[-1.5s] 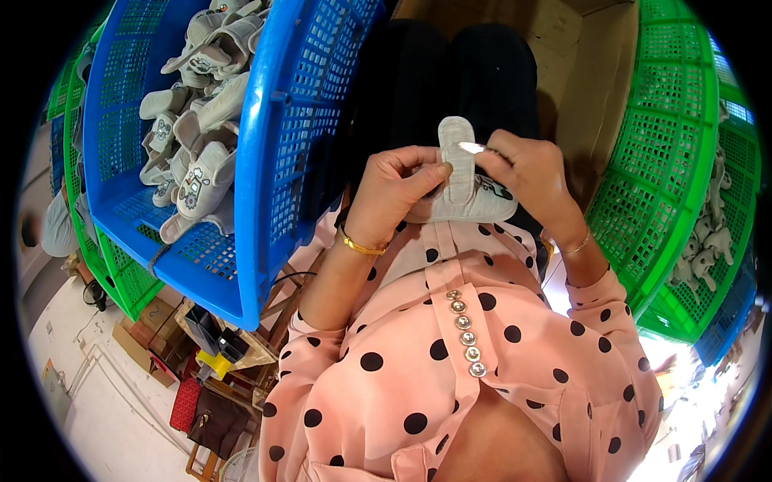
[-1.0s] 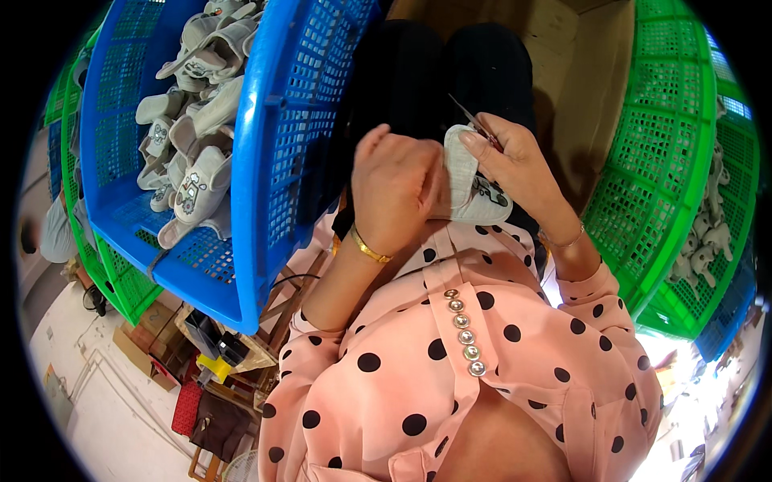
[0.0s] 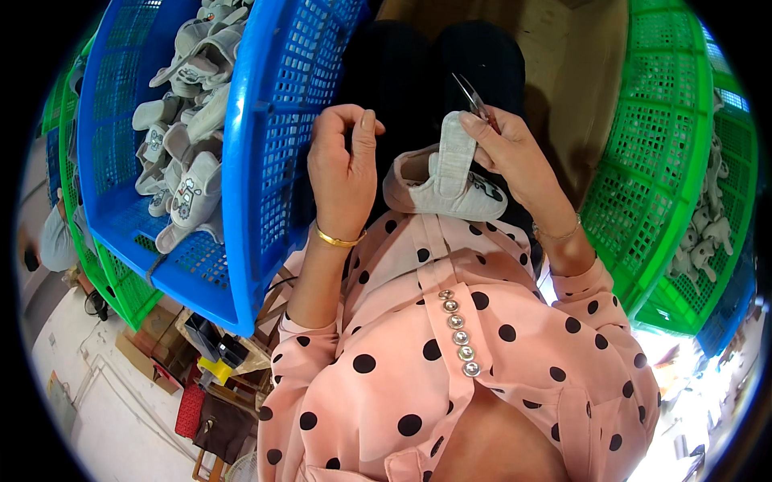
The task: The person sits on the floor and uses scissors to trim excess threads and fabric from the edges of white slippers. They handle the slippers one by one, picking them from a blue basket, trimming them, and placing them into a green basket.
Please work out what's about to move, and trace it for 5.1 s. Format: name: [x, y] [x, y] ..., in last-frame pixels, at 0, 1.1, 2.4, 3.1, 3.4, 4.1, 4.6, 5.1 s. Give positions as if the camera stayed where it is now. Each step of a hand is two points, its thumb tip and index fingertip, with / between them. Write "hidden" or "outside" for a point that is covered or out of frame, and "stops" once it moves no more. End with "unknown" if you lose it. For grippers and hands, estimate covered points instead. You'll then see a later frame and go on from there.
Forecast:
white slipper with tractor design: [446, 187] [418, 120] [437, 230] [433, 231] [435, 241] stops
thread snip scissors: [478, 104] [490, 129] [462, 123] [473, 160] [470, 196] [465, 199] [462, 195] [458, 194]
left hand: [372, 118]/[375, 130] [458, 170]/[464, 146] [419, 167]/[432, 170] [427, 157]/[426, 180] [423, 162]/[422, 188] [421, 163]/[421, 192] [423, 164]/[424, 191] [420, 167]/[427, 186]
right hand: [461, 115]/[464, 138] [469, 145]/[489, 131] [444, 140]/[446, 144] [460, 182]/[489, 163] [465, 213]/[500, 194] [459, 211]/[495, 197] [461, 206]/[498, 193] [459, 206]/[495, 190]

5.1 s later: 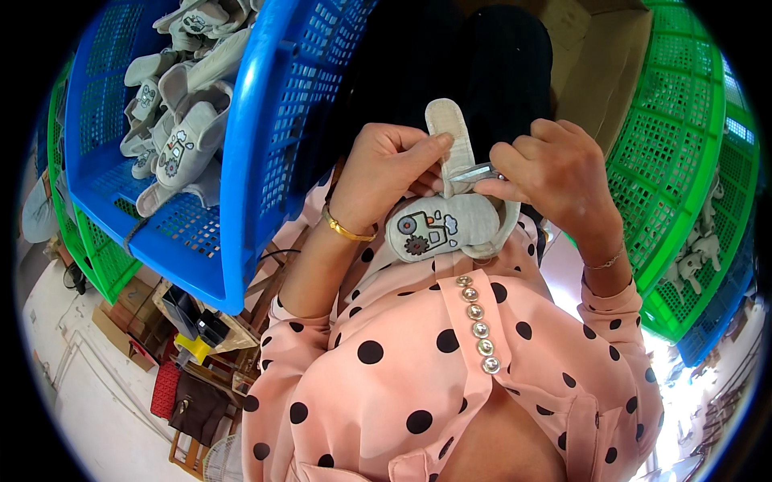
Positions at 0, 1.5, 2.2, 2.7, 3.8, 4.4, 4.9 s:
thread snip scissors: [485, 172] [479, 172] [465, 179] [496, 170] [500, 186] [500, 180] [498, 178]
left hand: [447, 138]/[450, 161] [457, 142]/[451, 172] [458, 147]/[454, 175] [466, 149]/[461, 174] [438, 165]/[447, 172] [434, 164]/[441, 173] [435, 166]/[441, 175]
right hand: [485, 184]/[524, 172] [492, 186]/[526, 162] [488, 196]/[511, 178] [517, 174]/[548, 167] [486, 197]/[520, 186] [487, 194]/[518, 189] [482, 190]/[513, 183]

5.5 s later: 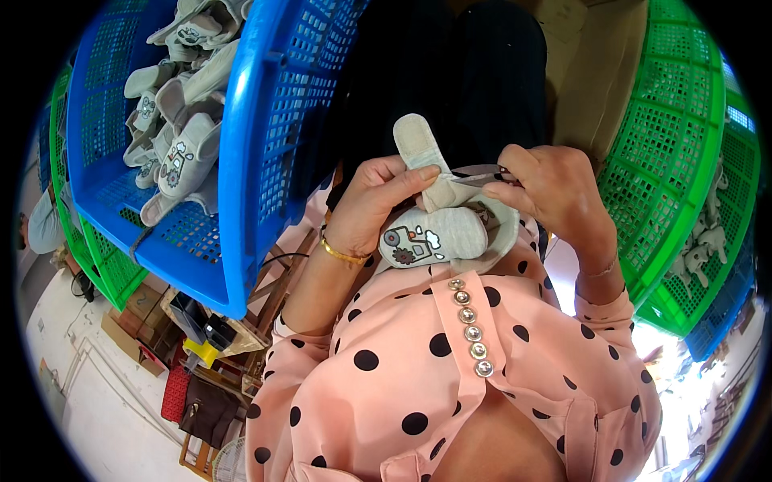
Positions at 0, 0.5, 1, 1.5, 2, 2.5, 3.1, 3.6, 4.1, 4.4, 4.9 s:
white slipper with tractor design: [449, 231] [449, 230] [450, 230] [454, 227] [461, 223] [474, 156] [484, 152] [469, 167] [469, 164] [489, 191] [477, 180]
thread snip scissors: [492, 175] [486, 175] [487, 174] [494, 160] [474, 146] [533, 145] [510, 121] [509, 115] [499, 111] [517, 134] [557, 125]
left hand: [429, 167]/[435, 181] [431, 167]/[435, 184] [433, 165]/[440, 181] [441, 165]/[448, 180] [457, 179]/[451, 181] [430, 132]/[434, 130] [481, 190]/[479, 166] [458, 143]/[463, 127] [461, 133]/[454, 130] [482, 154]/[477, 146] [477, 142]/[474, 139]
right hand: [488, 191]/[524, 179] [483, 187]/[522, 177] [483, 187]/[520, 175] [484, 178]/[490, 168] [462, 160]/[469, 161] [513, 145]/[523, 117] [513, 140]/[514, 110] [509, 130]/[512, 120] [504, 125]/[508, 113] [516, 144]/[516, 127] [541, 140]/[565, 137]

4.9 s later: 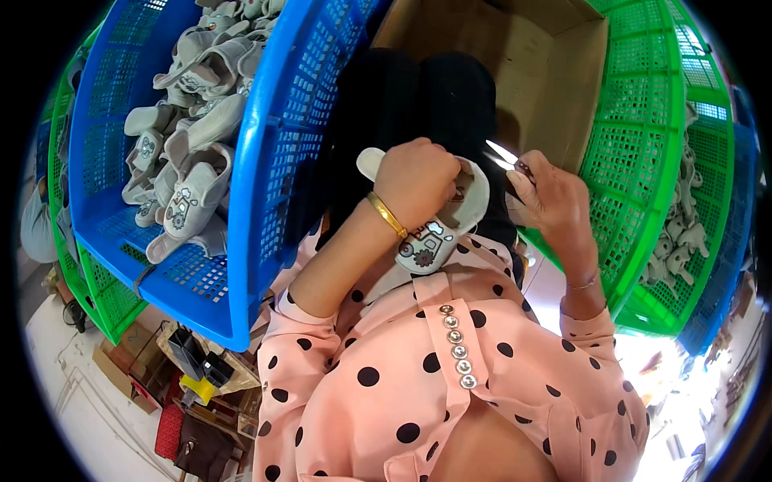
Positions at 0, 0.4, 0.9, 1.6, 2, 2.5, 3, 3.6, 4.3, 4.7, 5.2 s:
white slipper with tractor design: [449, 219] [445, 218] [452, 217] [459, 221] [455, 217] [468, 194] [433, 210] [423, 255] stops
thread snip scissors: [515, 163] [486, 179] [474, 171] [471, 169] [538, 186] [516, 192] [454, 184] [450, 208] [439, 219] stops
left hand: [446, 185]/[444, 182] [444, 180]/[445, 178] [446, 181]/[446, 179] [453, 186]/[450, 183] [431, 183]/[429, 179] [355, 145]/[350, 133] [413, 205]/[416, 192] [399, 228]/[408, 226] stops
right hand: [501, 178]/[524, 172] [497, 188]/[521, 184] [505, 178]/[508, 178] [511, 182]/[508, 182] [509, 211]/[536, 198] [493, 198]/[504, 192] [450, 201]/[450, 186] [436, 227]/[462, 208] [435, 230]/[464, 220] stops

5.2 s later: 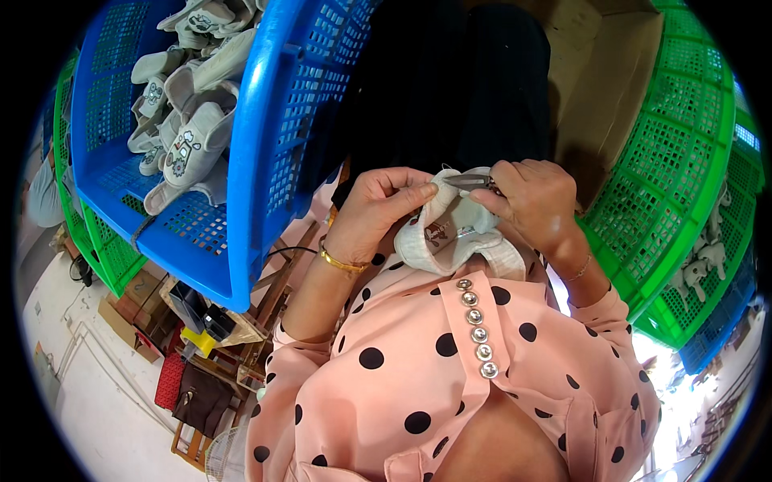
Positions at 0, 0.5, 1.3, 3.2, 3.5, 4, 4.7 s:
white slipper with tractor design: [456, 224] [456, 224] [454, 228] [463, 208] [467, 202] [464, 190] [478, 182]
thread snip scissors: [479, 182] [476, 184] [445, 181] [487, 156] [507, 154] [486, 155] [515, 180]
left hand: [431, 187]/[441, 186] [431, 187]/[440, 185] [430, 199]/[439, 191] [456, 175]/[453, 166] [453, 173]/[457, 162] [456, 170]/[462, 155] [468, 173]/[467, 170]
right hand: [475, 193]/[505, 189] [469, 193]/[497, 188] [462, 175]/[468, 155] [481, 166]/[488, 161] [495, 164]/[502, 154] [476, 164]/[478, 154] [514, 193]/[548, 194]

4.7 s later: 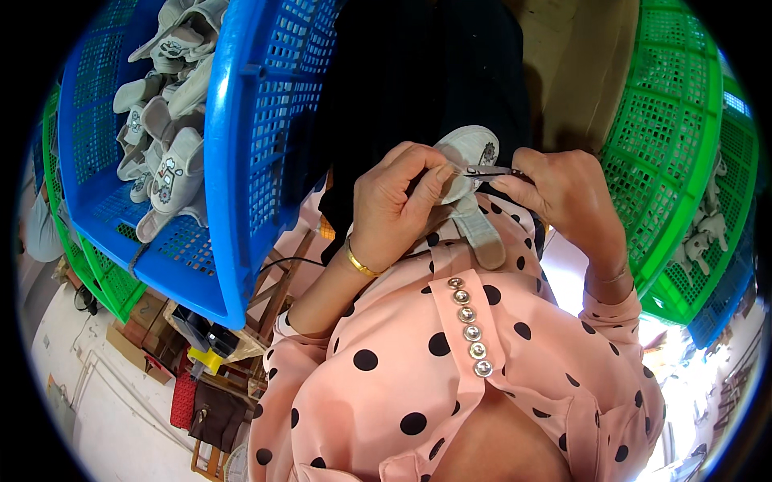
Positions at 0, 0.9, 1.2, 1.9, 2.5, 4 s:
white slipper with tractor design: [458, 178] [450, 179] [443, 179] [450, 176] [479, 127] [457, 109]
thread snip scissors: [497, 172] [475, 160] [453, 163] [488, 159] [578, 97] [549, 128]
left hand: [447, 170]/[446, 167] [422, 154]/[428, 154] [415, 154]/[420, 148] [399, 173]/[430, 138] [430, 92]/[449, 91] [458, 134]/[435, 114]
right hand: [496, 186]/[534, 183] [462, 172]/[471, 174] [449, 176]/[461, 168] [494, 147]/[496, 132] [553, 111]/[536, 107] [517, 130]/[514, 112]

